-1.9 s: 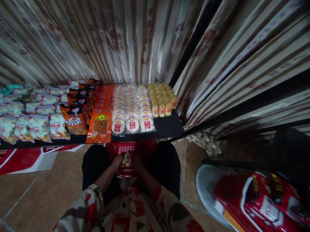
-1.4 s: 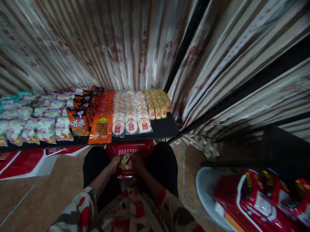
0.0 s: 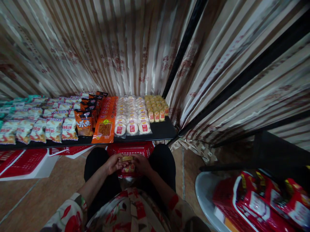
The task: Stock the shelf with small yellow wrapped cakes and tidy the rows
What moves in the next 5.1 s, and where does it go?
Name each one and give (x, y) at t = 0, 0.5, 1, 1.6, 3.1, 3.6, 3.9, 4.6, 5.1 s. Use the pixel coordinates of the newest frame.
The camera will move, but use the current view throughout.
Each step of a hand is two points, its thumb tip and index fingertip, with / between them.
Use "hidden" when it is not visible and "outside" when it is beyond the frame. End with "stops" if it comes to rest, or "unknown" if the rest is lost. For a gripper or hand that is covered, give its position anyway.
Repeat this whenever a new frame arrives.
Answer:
small yellow wrapped cake: (127, 159) (133, 152) (139, 149) (148, 149) (162, 127) (165, 125) (167, 124) (167, 113) (169, 113)
left hand: (124, 157)/(128, 157) (128, 147)/(131, 153) (135, 143)/(140, 151) (144, 147)/(148, 152) (168, 132)/(166, 130) (168, 127)/(168, 129) unknown
right hand: (132, 161)/(130, 157) (137, 156)/(133, 154) (144, 150)/(141, 148) (153, 146)/(151, 140) (168, 131)/(167, 125) (168, 130)/(169, 124) (169, 127)/(171, 122) (168, 127)/(168, 121) (170, 124)/(171, 117)

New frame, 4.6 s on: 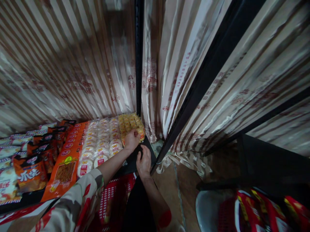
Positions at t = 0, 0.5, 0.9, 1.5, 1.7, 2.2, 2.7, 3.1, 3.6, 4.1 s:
left hand: (139, 135)/(139, 134) (142, 132)/(141, 131) (142, 133)/(141, 132) (142, 133)/(140, 131) (141, 134)/(139, 129) (137, 137)/(139, 134) (137, 141)/(139, 138) (138, 143)/(141, 139) (138, 156)/(138, 157) (119, 185)/(120, 187)
right hand: (141, 152)/(141, 144) (143, 148)/(144, 139) (143, 146)/(145, 136) (143, 146)/(144, 135) (143, 146)/(143, 135) (143, 146)/(142, 135) (143, 147)/(142, 135) (143, 147)/(142, 136) (141, 158)/(138, 150) (120, 188)/(116, 178)

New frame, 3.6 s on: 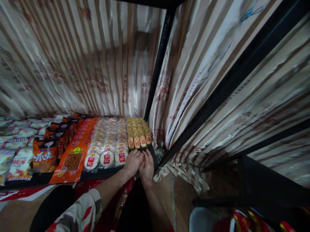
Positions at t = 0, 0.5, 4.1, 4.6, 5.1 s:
left hand: (142, 157)/(142, 159) (122, 182)/(122, 184) (96, 205)/(98, 201) (96, 203)/(97, 202) (101, 200)/(100, 199)
right hand: (145, 160)/(143, 152) (123, 184)/(120, 175) (99, 201)/(98, 198) (102, 199)/(101, 197) (106, 201)/(104, 198)

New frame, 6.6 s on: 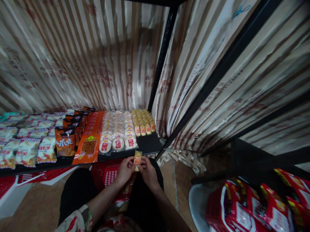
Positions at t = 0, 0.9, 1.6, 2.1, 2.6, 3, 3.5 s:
small yellow wrapped cake: (138, 159) (144, 141) (141, 134) stops
left hand: (134, 165)/(135, 159) (142, 148)/(143, 143) (142, 144)/(142, 138) (143, 139)/(145, 139) unknown
right hand: (139, 165)/(140, 158) (147, 145)/(146, 139) (144, 140)/(143, 133) (143, 139)/(142, 133) (143, 140)/(142, 133) (143, 140)/(141, 135) (144, 141)/(140, 136)

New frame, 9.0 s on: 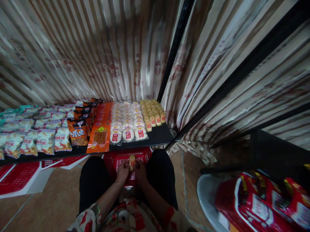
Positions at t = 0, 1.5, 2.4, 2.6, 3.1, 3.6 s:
small yellow wrapped cake: (132, 162) (148, 148) (158, 131) (158, 130) (157, 125) (155, 125)
left hand: (129, 166)/(130, 162) (144, 153)/(147, 149) (157, 138)/(159, 133) (157, 135)/(160, 131) (158, 131)/(158, 127) (156, 131)/(156, 127)
right hand: (134, 166)/(134, 160) (152, 154)/(151, 147) (161, 136)/(161, 130) (161, 133)/(161, 127) (159, 129)/(159, 124) (158, 130)/(157, 124)

